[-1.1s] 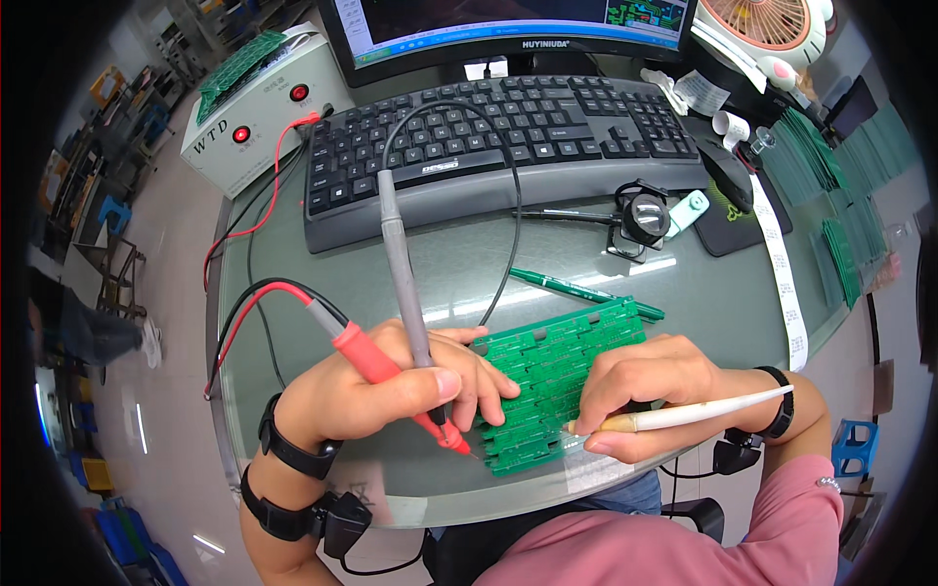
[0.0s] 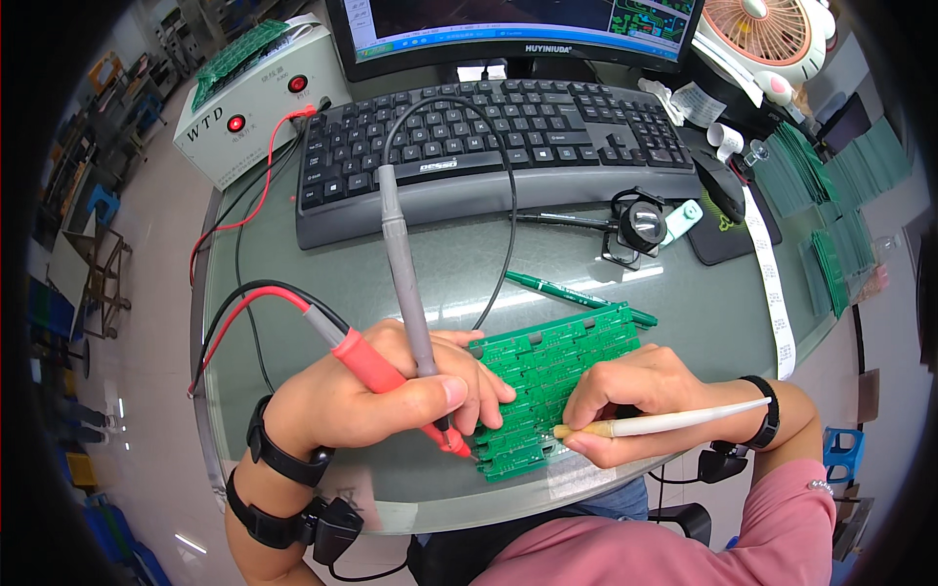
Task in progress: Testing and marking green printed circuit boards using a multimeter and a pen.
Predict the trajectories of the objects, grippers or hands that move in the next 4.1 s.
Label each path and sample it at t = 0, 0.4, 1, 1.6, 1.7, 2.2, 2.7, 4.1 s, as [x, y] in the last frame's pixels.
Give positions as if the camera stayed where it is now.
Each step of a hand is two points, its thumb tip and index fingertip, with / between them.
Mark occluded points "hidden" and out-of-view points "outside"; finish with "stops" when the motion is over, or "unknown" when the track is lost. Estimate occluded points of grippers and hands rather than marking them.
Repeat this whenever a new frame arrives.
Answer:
red and grey multimeter probes: [403, 369] [403, 370] [394, 352] [343, 284] [340, 285] [367, 308] [427, 341] [427, 341]
white pen-shaped craft knife: [663, 422] [661, 422] [631, 377] [757, 324] [835, 278] [825, 338] [825, 388] [852, 385]
green printed circuit board: [554, 390] [553, 390] [564, 399] [729, 275] [827, 236] [840, 274] stops
left hand: [454, 387]/[459, 428] [456, 392]/[466, 431] [450, 369]/[464, 411] [374, 282]/[360, 303] [370, 285]/[356, 305] [363, 255]/[326, 272] [753, 406]/[761, 358] [745, 406]/[751, 357]
right hand: [570, 445]/[589, 424] [573, 444]/[589, 426] [587, 427]/[577, 357] [728, 353]/[751, 264] [808, 292]/[828, 244] [812, 320]/[816, 298] [811, 382]/[796, 352] [833, 366]/[830, 342]

